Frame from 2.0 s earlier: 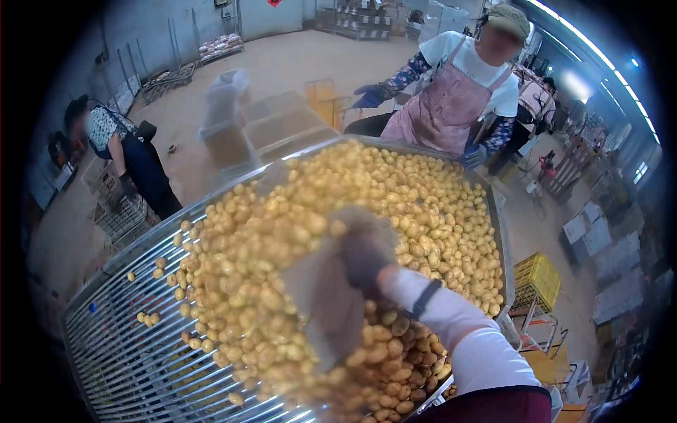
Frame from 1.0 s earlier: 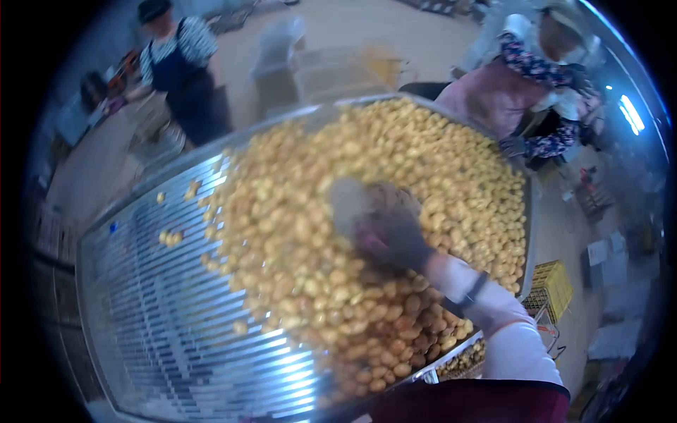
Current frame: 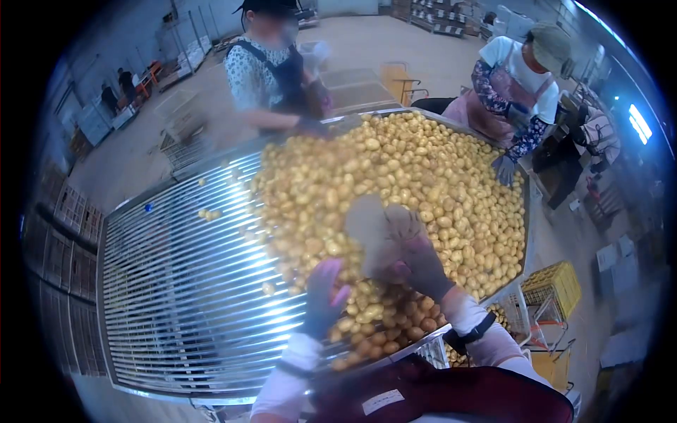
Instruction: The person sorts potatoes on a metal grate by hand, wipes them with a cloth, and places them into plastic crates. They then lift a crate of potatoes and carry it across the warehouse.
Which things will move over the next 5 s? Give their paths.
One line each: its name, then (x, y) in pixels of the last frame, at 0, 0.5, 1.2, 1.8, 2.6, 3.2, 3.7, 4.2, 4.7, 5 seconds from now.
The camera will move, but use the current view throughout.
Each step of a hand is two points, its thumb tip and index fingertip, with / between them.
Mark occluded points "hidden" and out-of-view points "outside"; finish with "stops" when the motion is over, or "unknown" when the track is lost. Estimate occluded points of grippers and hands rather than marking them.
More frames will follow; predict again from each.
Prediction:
grey-brown wiping cloth: (376, 233) (444, 246) (429, 269) (410, 272) (461, 243) (417, 220) (412, 220) (408, 226) (403, 231) (406, 244)
left hand: (346, 291)/(335, 268) (393, 242)/(394, 233) (198, 299)/(198, 283) (359, 326)/(353, 314) (301, 235)/(287, 220) (377, 224)/(366, 206) (372, 228)/(363, 211) (375, 226)/(366, 208) stops
right hand: (395, 267)/(398, 257) (485, 208)/(478, 206) (561, 200)/(549, 199) (476, 268)/(478, 256) (551, 186)/(554, 175) (459, 171)/(460, 166) (440, 188)/(436, 182) (437, 217)/(436, 203) (431, 193)/(432, 182) (440, 227)/(442, 209)

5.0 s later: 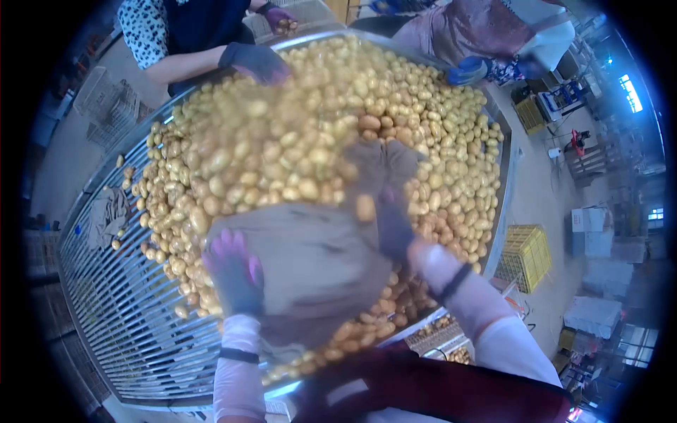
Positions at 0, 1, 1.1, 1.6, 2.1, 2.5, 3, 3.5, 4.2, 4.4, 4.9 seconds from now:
grey-brown wiping cloth: (312, 259) (286, 326) (286, 326) (286, 326) (292, 290) (297, 247) (308, 247) (295, 223) (294, 250) (279, 312) (270, 295)
left hand: (254, 259)/(240, 234) (391, 407)/(393, 373) (403, 415)/(402, 380) (408, 389)/(402, 368) (372, 354)/(376, 328) (274, 293)/(244, 269) (285, 308)/(253, 282) (261, 257)/(238, 234) (241, 319)/(239, 307) (181, 391)/(177, 375) (239, 318)/(221, 308)
right hand: (365, 229)/(371, 198) (606, 263)/(585, 152) (611, 284)/(595, 168) (467, 313)/(524, 223) (322, 217)/(319, 191) (345, 194)/(345, 164) (361, 265)/(349, 239) (338, 217)/(337, 183) (385, 258)/(382, 254) (358, 398)/(355, 384) (285, 302)/(275, 278)

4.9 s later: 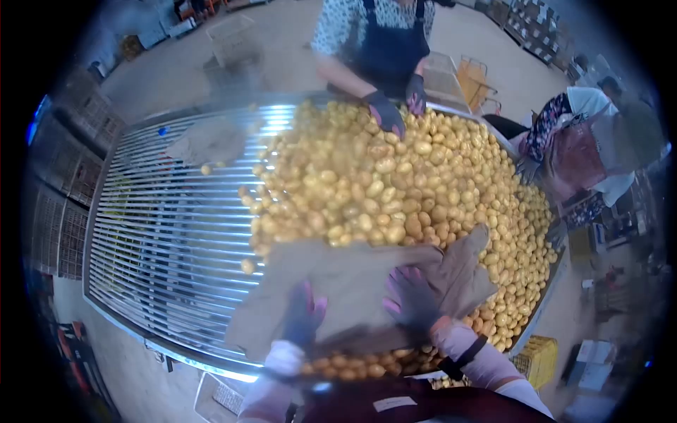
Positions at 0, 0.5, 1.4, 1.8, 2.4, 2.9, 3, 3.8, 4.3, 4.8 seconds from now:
grey-brown wiping cloth: (358, 294) (376, 272) (372, 282) (369, 264) (387, 275) (428, 326) (427, 327) (433, 288) (425, 289) (418, 286)
left hand: (322, 299)/(310, 283) (314, 258)/(308, 250) (333, 323)/(321, 307) (327, 288)/(317, 282) (269, 272)/(257, 262) (379, 349)/(382, 327) (388, 343)/(395, 320) (414, 301)/(414, 276) (422, 300)/(421, 274) (425, 284)/(417, 252)
right hand: (386, 301)/(389, 278) (357, 271)/(360, 240) (391, 321)/(388, 288) (375, 278)/(369, 252) (472, 277)/(473, 276) (501, 321)/(507, 311) (475, 324)/(488, 308) (472, 271)/(480, 251) (462, 264)/(466, 254) (430, 258)/(433, 245)

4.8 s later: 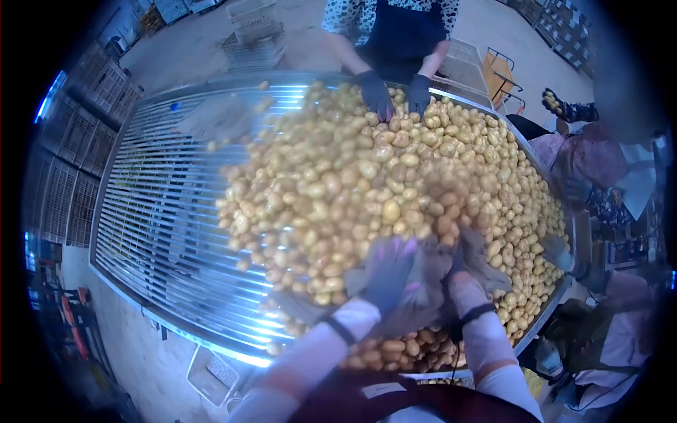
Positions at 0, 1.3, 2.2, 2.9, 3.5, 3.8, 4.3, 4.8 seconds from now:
grey-brown wiping cloth: (413, 283) (313, 173) (317, 233) (308, 198) (321, 206) (305, 184) (329, 274) (323, 201)
left hand: (417, 284)/(413, 249) (276, 150)/(272, 140) (296, 222)/(295, 197) (302, 224)/(304, 209) (316, 214)/(315, 195) (319, 202)/(313, 189) (318, 320)/(320, 299) (322, 226)/(317, 198)
right hand: (429, 255)/(434, 242) (335, 115)/(349, 117) (322, 209)/(322, 174) (335, 214)/(333, 192) (339, 222)/(341, 202) (324, 181)/(325, 172) (388, 322)/(382, 309) (349, 202)/(352, 198)

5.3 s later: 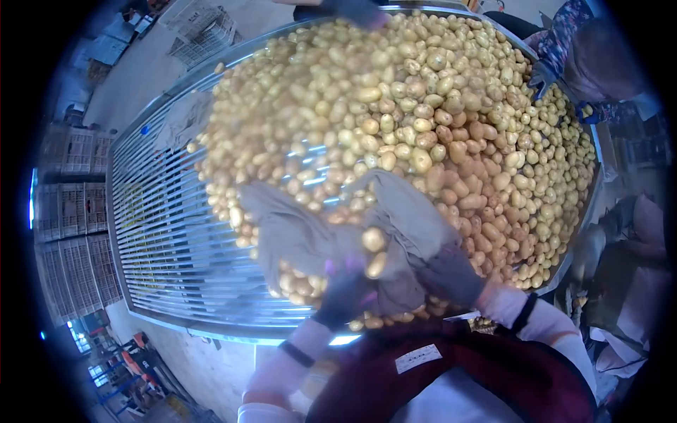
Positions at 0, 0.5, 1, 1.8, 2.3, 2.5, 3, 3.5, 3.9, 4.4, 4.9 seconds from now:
grey-brown wiping cloth: (347, 241) (321, 153) (336, 208) (418, 214) (450, 130) (459, 124) (440, 193) (441, 150) (443, 176) (493, 187) (216, 248)
left hand: (373, 293)/(367, 269) (318, 198)/(307, 164) (350, 234)/(345, 204) (452, 260)/(445, 241) (492, 131)/(486, 115) (498, 129)/(494, 111) (443, 244)/(444, 212) (488, 177)/(481, 154) (469, 222)/(466, 211) (381, 226)/(384, 177) (142, 351)/(128, 338)
right hand: (426, 282)/(420, 273) (357, 180)/(360, 179) (401, 213)/(399, 208) (505, 236)/(507, 226) (517, 131)/(519, 132) (519, 126)/(522, 128) (496, 222)/(498, 221) (504, 132)/(506, 126) (508, 206)/(507, 196) (617, 238)/(622, 216) (526, 279)/(536, 265)

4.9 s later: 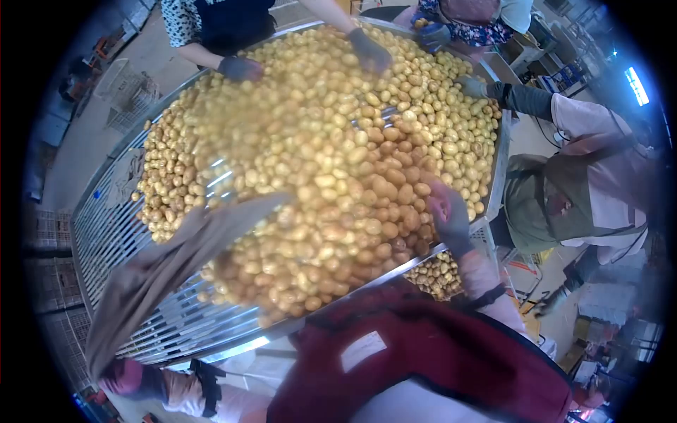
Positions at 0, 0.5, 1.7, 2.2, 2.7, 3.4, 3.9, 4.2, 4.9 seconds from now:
grey-brown wiping cloth: (164, 270) (188, 295) (188, 295) (188, 295) (188, 295) (188, 295) hidden hidden hidden
yellow potato: hidden hidden hidden hidden hidden (422, 264) (499, 337) (509, 355) hidden
yellow potato: hidden hidden hidden (289, 216) (276, 213) (412, 257) (439, 264) (456, 281) outside
left hand: (106, 352)/(96, 343) (234, 280)/(225, 265) (320, 252)/(318, 232) (300, 215)/(293, 205) (287, 216)/(280, 201) (416, 280)/(423, 247) (445, 277)/(439, 248) (458, 295)/(462, 266) (455, 292)/(469, 267)
right hand: (432, 202)/(436, 186) (392, 248)/(395, 234) (379, 248)/(376, 233) (351, 233)/(348, 219) (329, 211)/(324, 192) (436, 250)/(416, 240) (496, 334)/(498, 334) (503, 355)/(503, 353) (417, 417)/(416, 412)

